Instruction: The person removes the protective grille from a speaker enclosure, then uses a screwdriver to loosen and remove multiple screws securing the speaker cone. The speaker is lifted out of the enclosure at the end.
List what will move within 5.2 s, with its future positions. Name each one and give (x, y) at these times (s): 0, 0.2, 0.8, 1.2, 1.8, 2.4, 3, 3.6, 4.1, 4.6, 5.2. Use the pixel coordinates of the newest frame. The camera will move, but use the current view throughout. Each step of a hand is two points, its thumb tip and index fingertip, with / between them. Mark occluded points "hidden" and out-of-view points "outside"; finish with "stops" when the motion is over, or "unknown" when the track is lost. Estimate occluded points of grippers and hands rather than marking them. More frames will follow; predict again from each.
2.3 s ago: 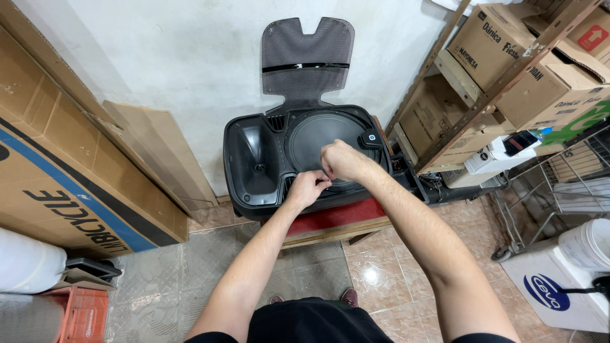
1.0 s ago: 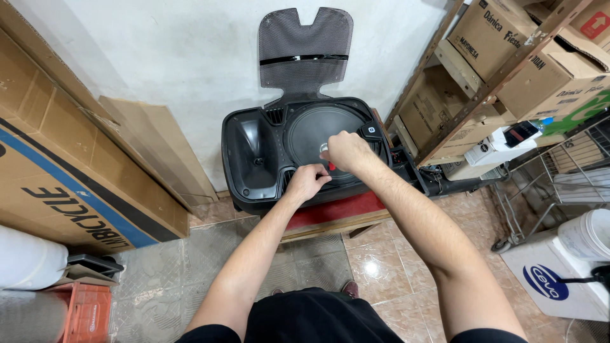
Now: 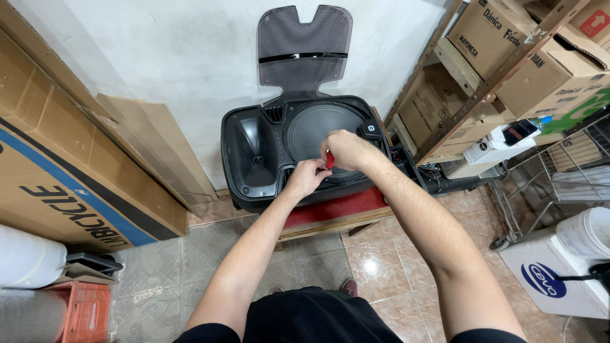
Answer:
red-handled screwdriver: (330, 161) (329, 163) (337, 162) (355, 161) (409, 180) (443, 202) (435, 184) (358, 137) (307, 130) (297, 134) (296, 131)
left hand: (331, 174)/(329, 171) (331, 174)/(328, 172) (326, 183)/(327, 180) (328, 180)/(323, 177) (393, 176)/(396, 170) (390, 182)/(391, 180) (432, 162)/(438, 161) (330, 139)/(329, 134) (294, 153)/(296, 149) stops
right hand: (333, 160)/(328, 163) (333, 163)/(325, 164) (348, 163)/(342, 167) (370, 165)/(364, 165) (407, 195)/(406, 188) (445, 217)/(440, 210) (431, 195)/(429, 184) (371, 137)/(370, 127) (301, 136)/(302, 132) (293, 143)/(300, 141) (290, 133)/(301, 131)

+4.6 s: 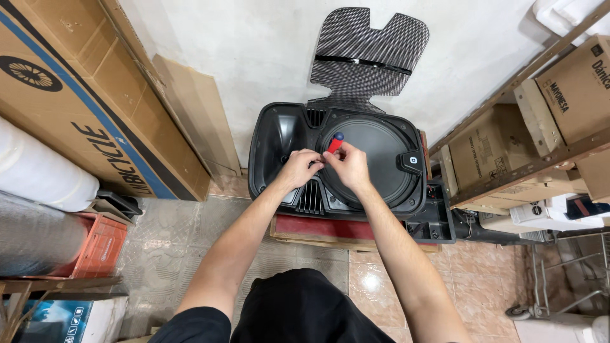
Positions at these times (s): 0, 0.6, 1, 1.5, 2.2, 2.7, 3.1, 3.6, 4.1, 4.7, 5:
red-handled screwdriver: (333, 147) (332, 146) (333, 149) (330, 156) stops
right hand: (326, 155)/(333, 155) (326, 147)/(337, 147) (328, 150)/(334, 143) (325, 149)/(337, 144) (330, 156)/(338, 155) (330, 165)/(328, 148) (325, 156)/(338, 164) (323, 150)/(340, 145) (333, 161)/(330, 157) (317, 141)/(341, 146) (333, 159)/(332, 156)

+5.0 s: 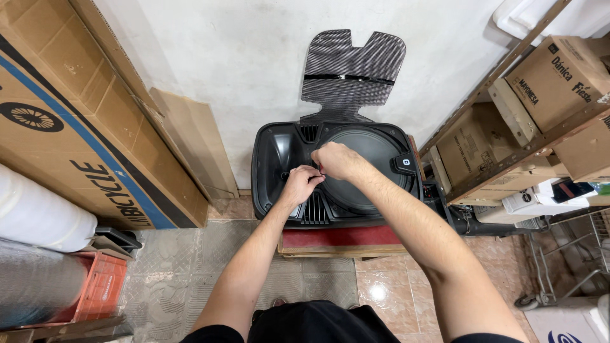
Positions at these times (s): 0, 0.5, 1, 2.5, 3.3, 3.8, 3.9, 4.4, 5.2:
left hand: (325, 179)/(322, 176) (323, 177)/(324, 178) (337, 162)/(343, 154) (314, 158)/(308, 162) (326, 163)/(324, 161) (324, 147)/(319, 148) (333, 152)/(326, 144) (339, 150)/(326, 149) (338, 156)/(330, 152)

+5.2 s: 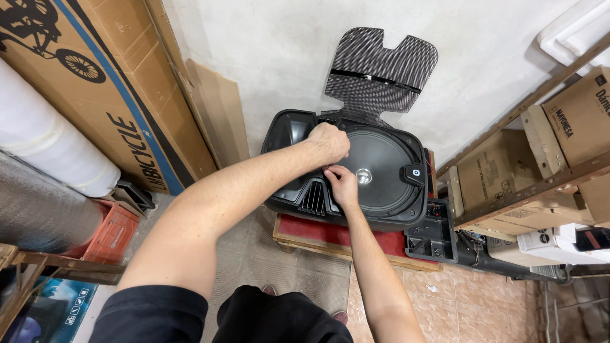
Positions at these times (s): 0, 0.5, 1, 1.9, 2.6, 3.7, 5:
left hand: (344, 154)/(337, 149) (337, 159)/(344, 149) (346, 146)/(331, 142) (356, 163)/(340, 151) (352, 158)/(342, 139) (343, 156)/(336, 153) (311, 171)/(309, 165)
right hand: (324, 170)/(324, 168) (326, 170)/(324, 168) (324, 172)/(324, 168) (325, 171)/(326, 169) (327, 170)/(326, 169) (329, 179)/(328, 174) (332, 181)/(331, 176)

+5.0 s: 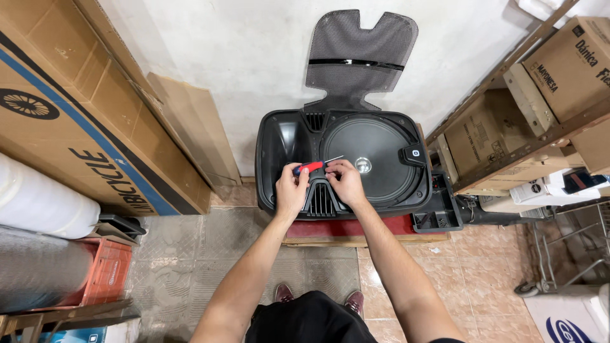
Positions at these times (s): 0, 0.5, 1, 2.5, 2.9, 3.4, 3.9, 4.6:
red-handled screwdriver: (315, 166) (312, 164) (315, 164) (378, 170) (360, 151) (321, 145) (318, 155) (317, 184)
black speaker enclosure: (343, 164) (343, 164) (343, 164) (343, 164) (343, 162) (341, 161) (341, 168) (346, 185)
left hand: (305, 170)/(301, 164) (304, 169)/(299, 164) (309, 174)/(302, 168) (382, 177)/(373, 171) (363, 161)/(357, 155) (325, 159)/(312, 154) (318, 166)/(309, 160) (322, 188)/(314, 188)
right hand: (326, 175)/(325, 170) (328, 171)/(324, 169) (348, 170)/(349, 166) (437, 189)/(435, 185) (415, 156)/(425, 151) (406, 166)/(427, 151) (405, 170)/(428, 154) (408, 195)/(436, 176)

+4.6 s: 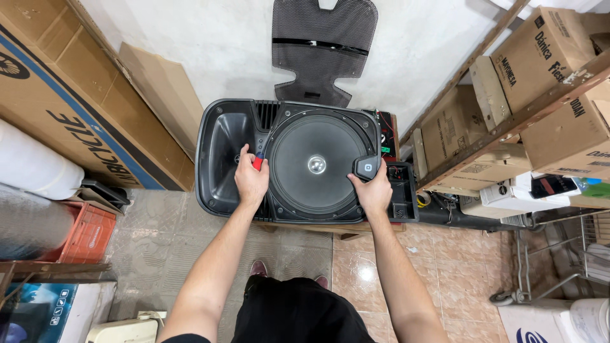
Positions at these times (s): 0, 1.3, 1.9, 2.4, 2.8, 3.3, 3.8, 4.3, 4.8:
red-handled screwdriver: (260, 157) (258, 159) (260, 152) (261, 149) (263, 145) (269, 128) (269, 122) (271, 100) (270, 90)
black speaker enclosure: (289, 161) (289, 163) (291, 159) (292, 156) (293, 153) (294, 144) stops
left hand: (266, 162)/(256, 161) (266, 167)/(255, 167) (267, 160)/(256, 159) (267, 157)/(257, 156) (269, 152)/(259, 151) (273, 138)/(264, 135) (273, 127)/(263, 129) (267, 107)/(267, 99) (277, 81)/(275, 76)
right hand: (350, 176)/(382, 160) (393, 173)/(383, 163) (380, 162)/(381, 157) (381, 158)/(382, 154) (366, 157)/(381, 149) (373, 143)/(381, 136) (369, 141)/(380, 136) (303, 111)/(298, 94) (274, 108)/(271, 103)

